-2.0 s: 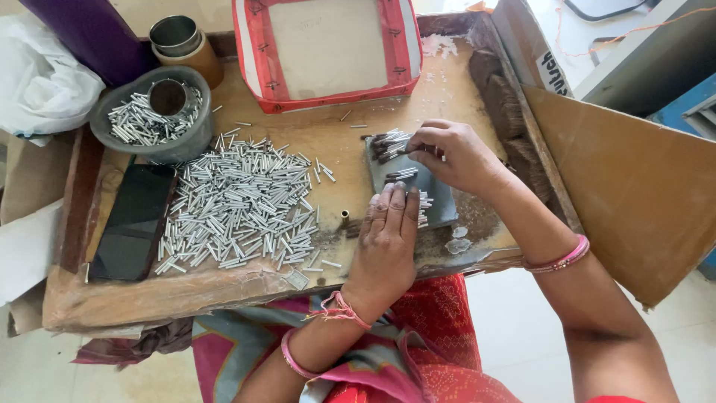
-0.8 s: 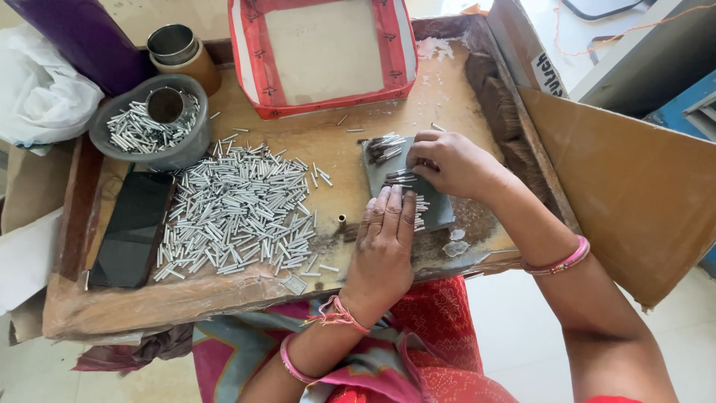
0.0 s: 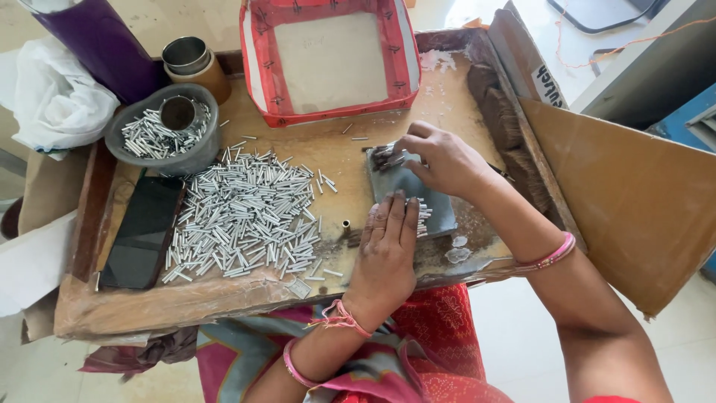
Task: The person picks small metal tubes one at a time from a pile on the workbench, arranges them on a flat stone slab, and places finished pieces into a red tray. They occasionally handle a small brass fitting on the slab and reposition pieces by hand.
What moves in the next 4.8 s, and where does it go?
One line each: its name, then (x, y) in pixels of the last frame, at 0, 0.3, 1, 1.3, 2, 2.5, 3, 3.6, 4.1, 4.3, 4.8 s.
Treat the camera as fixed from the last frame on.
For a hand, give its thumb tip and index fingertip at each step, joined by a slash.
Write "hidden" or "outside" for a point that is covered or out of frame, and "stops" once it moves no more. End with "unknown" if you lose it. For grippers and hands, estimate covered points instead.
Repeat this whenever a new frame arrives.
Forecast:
right hand: (407, 166)/(400, 153) (409, 176)/(406, 168) (412, 171)/(407, 166) (413, 175)/(408, 169) (404, 167)/(394, 153) (412, 179)/(405, 171) (404, 158)/(401, 154) (419, 174)/(413, 165) (407, 172)/(404, 165) (407, 169)/(403, 162) (402, 159)/(399, 148)

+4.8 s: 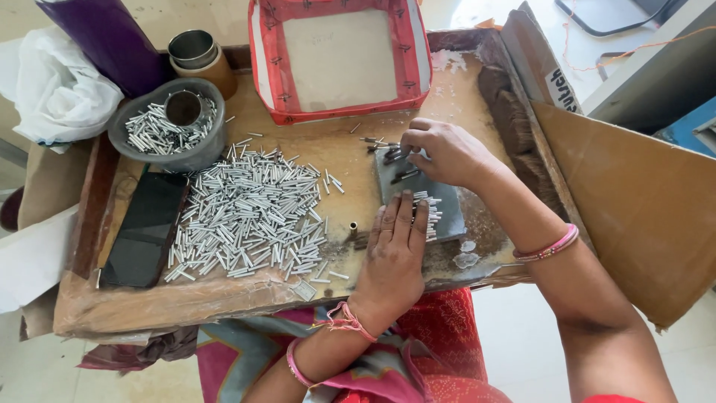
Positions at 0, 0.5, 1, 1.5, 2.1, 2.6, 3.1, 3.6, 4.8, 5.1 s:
bunch of metal tubes with bristles: (430, 214) (431, 214) (429, 214) (429, 214) (427, 213) (420, 207) stops
right hand: (412, 161)/(409, 149) (412, 141)/(398, 132) (404, 140)/(406, 134) (408, 147)/(403, 138) (417, 157)/(418, 151) (386, 146)/(384, 136) (404, 131)/(406, 123) (381, 131)/(379, 124) (380, 129)/(381, 119) (395, 140)/(393, 133)

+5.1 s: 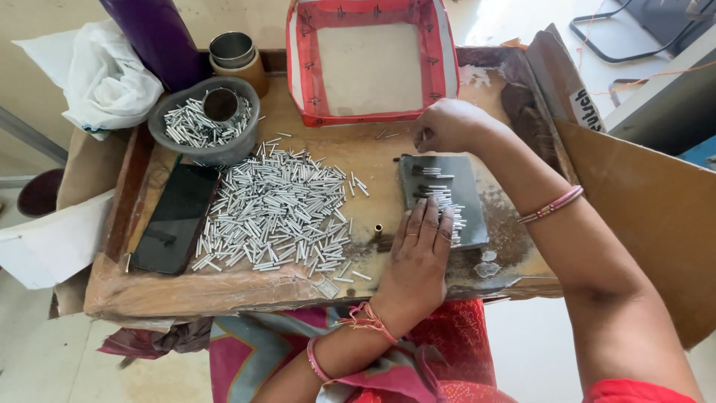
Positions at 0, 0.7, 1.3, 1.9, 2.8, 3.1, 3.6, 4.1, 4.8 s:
bunch of metal tubes with bristles: (449, 209) (450, 210) (450, 207) (448, 202) (448, 201) (457, 215) (458, 205) (443, 208) (456, 227)
left hand: (435, 256)/(447, 211) (437, 256)/(449, 210) (435, 255)/(448, 211) (437, 258)/(449, 212) (439, 254)/(450, 210) (440, 239)/(452, 192) (454, 232)/(459, 183) (439, 160)/(433, 146) (457, 276)/(465, 173)
right hand: (425, 149)/(423, 142) (438, 155)/(443, 150) (434, 148)/(437, 141) (407, 141)/(410, 139) (448, 175)/(451, 168) (459, 187)/(442, 163) (491, 163)/(472, 148) (478, 148)/(461, 138) (486, 146)/(459, 135)

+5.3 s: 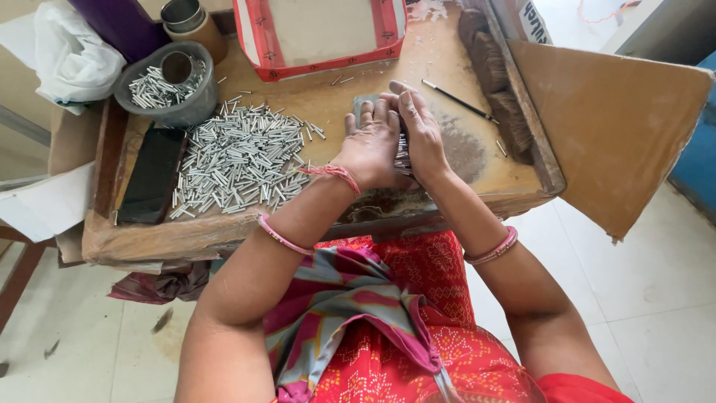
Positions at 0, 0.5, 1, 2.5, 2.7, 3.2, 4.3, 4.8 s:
bunch of metal tubes with bristles: (402, 152) (413, 174) (397, 281) (377, 112) hidden hidden (380, 108) (382, 110)
left hand: (412, 192)/(390, 100) (401, 163)/(404, 150) (414, 300)/(415, 289) (361, 114)/(368, 114) (381, 114)/(369, 109) (386, 123)/(373, 120) (366, 112)/(373, 111) (366, 109)/(375, 107)
right hand: (409, 93)/(393, 84) (431, 125)/(407, 113) (415, 271)/(399, 238) (462, 172)/(455, 163) (462, 174)/(455, 165) stops

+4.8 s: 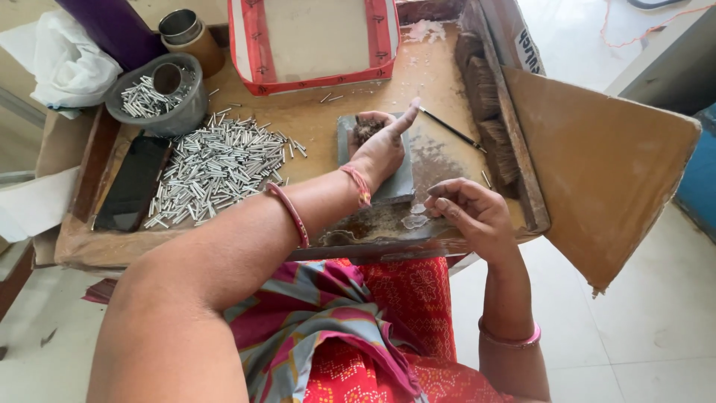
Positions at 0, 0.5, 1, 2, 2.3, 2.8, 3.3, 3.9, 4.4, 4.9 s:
bunch of metal tubes with bristles: (368, 129) (370, 128) (356, 176) (323, 293) (325, 301) (326, 316) (334, 319) (333, 302) (345, 274) (339, 258)
left hand: (352, 127)/(362, 126) (356, 129)/(364, 130) (377, 151)/(367, 147) (345, 305)/(345, 297) (358, 318)/(362, 298) (357, 318)/(357, 298) (359, 317)/(349, 309) (359, 314)/(354, 300) (371, 292)/(365, 278) (358, 257)/(356, 247)
right hand: (443, 202)/(435, 194) (442, 203)/(434, 195) (446, 203)/(440, 193) (438, 207)/(436, 204) (338, 299)/(339, 288) (330, 312)/(334, 300) (354, 294)/(361, 292) (350, 293)/(358, 289) (442, 206)/(440, 225) (436, 215)/(438, 227)

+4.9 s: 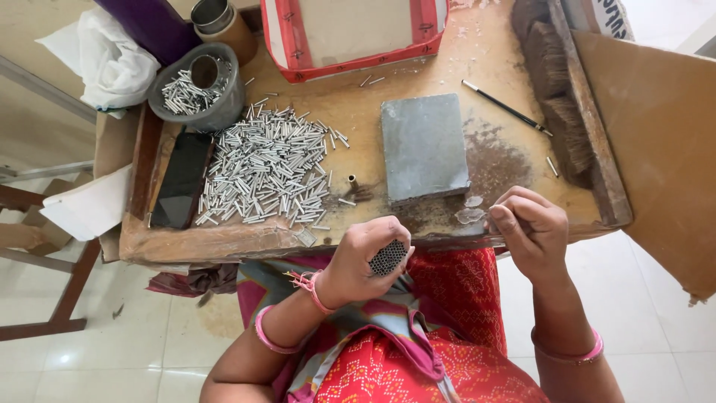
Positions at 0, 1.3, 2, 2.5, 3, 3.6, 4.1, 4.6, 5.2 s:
bunch of metal tubes with bristles: (387, 257) hidden (405, 33) (401, 30) stops
bundle of brown bristle hair: (574, 153) (574, 153) (574, 153) (574, 153) (574, 153) (579, 132) (572, 139) (579, 167) (578, 161)
left hand: (407, 254)/(405, 245) (402, 24)/(407, 21) (404, 15)/outside (385, 18)/outside (385, 170)/(407, 154) (525, 151)/(535, 149) (608, 62)/(582, 88) (602, 67)/(572, 92) (509, 163)/(517, 160)
right hand: (493, 206)/(494, 219) (487, 210)/(499, 218) (484, 217)/(495, 225) (487, 204)/(495, 209) (496, 206)/(504, 212) (589, 167)/(585, 94) (587, 164)/(572, 115) (596, 194)/(578, 152) (590, 188)/(575, 148)

